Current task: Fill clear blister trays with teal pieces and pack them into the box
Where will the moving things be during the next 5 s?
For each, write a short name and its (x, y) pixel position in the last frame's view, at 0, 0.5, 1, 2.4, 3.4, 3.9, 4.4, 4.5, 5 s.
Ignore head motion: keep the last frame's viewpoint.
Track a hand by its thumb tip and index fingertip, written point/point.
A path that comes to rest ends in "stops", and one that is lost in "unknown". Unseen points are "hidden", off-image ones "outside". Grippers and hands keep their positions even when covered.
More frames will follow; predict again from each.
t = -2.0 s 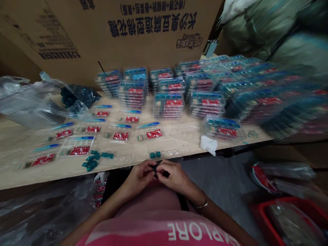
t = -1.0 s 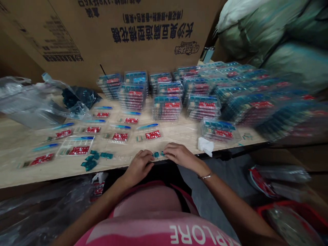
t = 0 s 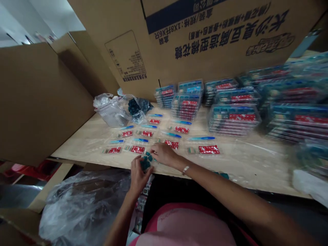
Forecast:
small teal piece: hidden (158, 165) (228, 177) hidden (235, 179) stops
small teal piece: hidden hidden hidden (144, 163) (252, 173) (246, 182) stops
small teal piece: hidden hidden hidden hidden hidden hidden (144, 161) (145, 159) (175, 171)
left hand: (151, 166)/(145, 160) (157, 168)/(155, 163) (213, 181)/(215, 179) (147, 165)/(146, 161) (205, 181)/(208, 180) (159, 166)/(158, 160) (145, 166)/(143, 162) (144, 165)/(142, 160) (161, 178)/(164, 174)
right hand: (154, 155)/(152, 157) (158, 165)/(159, 163) (230, 180)/(225, 177) (146, 157)/(145, 158) (262, 178)/(257, 177) (233, 177)/(229, 176) (148, 162)/(146, 162) (151, 160)/(148, 160) (175, 172)/(172, 173)

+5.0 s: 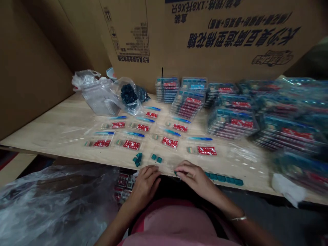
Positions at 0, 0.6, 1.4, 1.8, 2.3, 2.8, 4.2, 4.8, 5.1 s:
small teal piece: (177, 173) (163, 162) (166, 162) stops
small teal piece: hidden (137, 165) (143, 164) (160, 195) (172, 188) (173, 167) (175, 163) stops
left hand: (159, 179)/(163, 175) (141, 166)/(139, 161) (145, 169)/(144, 164) (165, 201)/(158, 193) (173, 188)/(170, 192) (149, 165)/(151, 163) (168, 176)/(170, 176) (195, 184)/(201, 180) (206, 188)/(216, 182)
right hand: (177, 173)/(172, 174) (162, 163)/(159, 164) (146, 166)/(146, 166) (167, 194)/(165, 197) (176, 194)/(173, 192) (174, 168)/(174, 171) (179, 169)/(178, 171) (234, 193)/(233, 176) (244, 194)/(237, 182)

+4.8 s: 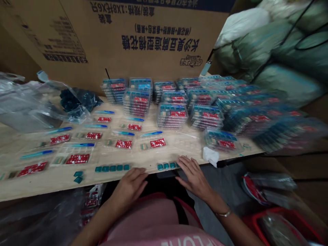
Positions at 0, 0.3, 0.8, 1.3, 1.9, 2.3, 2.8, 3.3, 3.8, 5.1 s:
clear blister strip: (172, 165) (167, 168) (165, 158) (154, 135) (154, 142) (153, 147) (157, 144) (157, 144) (157, 144) (157, 141)
clear blister strip: (113, 168) (113, 168) (113, 168) (113, 168) (113, 168) (113, 168) (112, 175) (99, 197) (115, 164) (122, 152)
clear tray with red packet and blue tool: (154, 141) (154, 141) (154, 141) (154, 141) (157, 149) (154, 154) (159, 150) (159, 150) (159, 150) (158, 147)
clear tray with red packet and blue tool: (121, 142) (121, 142) (121, 142) (121, 142) (121, 142) (121, 142) (121, 143) (120, 156) (109, 158) (109, 158)
small teal piece: (172, 165) (166, 168) (165, 158) (154, 135) (155, 141) (154, 147) (157, 144) (157, 144) (157, 144) (158, 141)
small teal piece: (173, 167) (173, 168) (173, 155) (160, 134) (160, 139) (161, 141) (162, 144) (162, 144) (162, 144) hidden
small teal piece: (180, 162) (180, 160) (180, 157) hidden hidden hidden (167, 143) (167, 143) (167, 143) hidden
small teal piece: (113, 168) (113, 168) (113, 168) hidden hidden hidden (112, 175) (114, 170) (116, 164) (122, 152)
small teal piece: (119, 167) (119, 167) (119, 167) hidden hidden hidden (119, 174) (122, 168) (126, 162) (128, 151)
small teal piece: (127, 167) (127, 167) (127, 167) (127, 167) (127, 167) (126, 169) (126, 172) (118, 199) (136, 162) (134, 152)
left hand: (144, 181)/(149, 175) (158, 179)/(164, 172) (149, 166)/(155, 162) (142, 136)/(145, 132) (142, 146)/(148, 136) (141, 148)/(147, 145) (114, 186)/(114, 177) (89, 214)/(101, 205) (95, 170)/(83, 159) (106, 165)/(105, 160)
right hand: (178, 176)/(175, 162) (184, 173)/(177, 166) (179, 160)/(175, 152) (164, 133)/(163, 129) (162, 135)/(161, 132) (158, 150)/(160, 139) (130, 159)/(123, 150) (131, 176)/(120, 164) (134, 163)/(126, 156) (158, 154)/(151, 136)

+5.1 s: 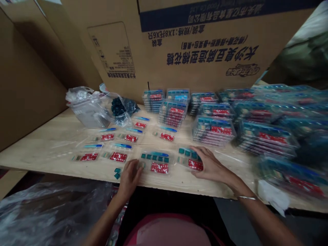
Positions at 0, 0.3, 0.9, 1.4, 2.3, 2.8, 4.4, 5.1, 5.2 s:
clear blister strip: (193, 154) (156, 155) (154, 156) (155, 155) (155, 155) (155, 159) (159, 156) stops
clear tray with red packet and blue tool: (193, 161) (155, 161) (153, 161) (155, 161) (155, 161) (155, 164) (159, 162) stops
white tissue: (273, 197) (273, 197) (273, 197) (267, 183) (172, 188) (192, 165) stops
left hand: (141, 167)/(139, 161) (135, 165)/(136, 159) (137, 166)/(137, 156) (162, 177)/(160, 161) (182, 190)/(176, 196) (140, 163)/(138, 158) (148, 161)/(148, 158) stops
right hand: (192, 170)/(186, 147) (159, 175)/(155, 148) (153, 174)/(152, 147) (267, 190)/(257, 182) (181, 199)/(173, 200) (173, 167)/(171, 155) (174, 164)/(174, 150) (160, 169)/(153, 162) (160, 169)/(154, 162)

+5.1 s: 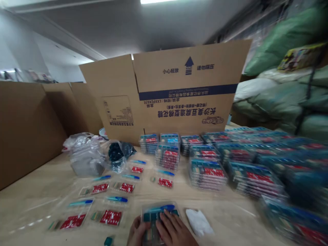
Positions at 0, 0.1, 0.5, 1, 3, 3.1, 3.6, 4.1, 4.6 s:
clear blister strip: (160, 215) (160, 215) (168, 213) (164, 190) (145, 157) stops
clear tray with red packet and blue tool: (161, 223) (161, 223) (168, 222) (164, 195) (145, 161) stops
clear tray with red packet and blue tool: (161, 231) (161, 231) (168, 233) (162, 200) (144, 164) stops
clear tray with red packet and blue tool: (137, 168) (137, 168) (137, 170) (137, 176) stops
clear tray with red packet and blue tool: (110, 214) (110, 214) (110, 214) (110, 214) (76, 241) (80, 235) (82, 231) (85, 235) (122, 233)
left hand: (151, 222)/(148, 218) (153, 220)/(149, 219) (148, 181)/(144, 173) (148, 188)/(144, 178) unknown
right hand: (164, 234)/(156, 223) (165, 234)/(156, 223) (180, 241)/(163, 218) (177, 209)/(162, 189) (98, 238)/(90, 240) (91, 240)/(86, 243) outside outside (170, 236)/(167, 227)

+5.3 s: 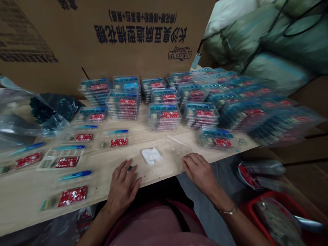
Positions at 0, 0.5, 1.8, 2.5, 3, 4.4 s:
clear blister strip: (179, 152) (139, 181) (145, 171) (146, 176) (146, 172) (145, 169)
small teal piece: (130, 168) (126, 173) (161, 158) (152, 172) (149, 172) (149, 169)
left hand: (138, 177)/(139, 166) (113, 180)/(113, 169) (129, 168)/(129, 163) (139, 182)/(139, 176) (143, 183)/(144, 178) (144, 181)/(145, 180)
right hand: (183, 161)/(180, 163) (145, 202)/(143, 203) (163, 159)/(160, 156) (153, 175)/(150, 175) (152, 176)/(151, 173) (155, 169)/(148, 168)

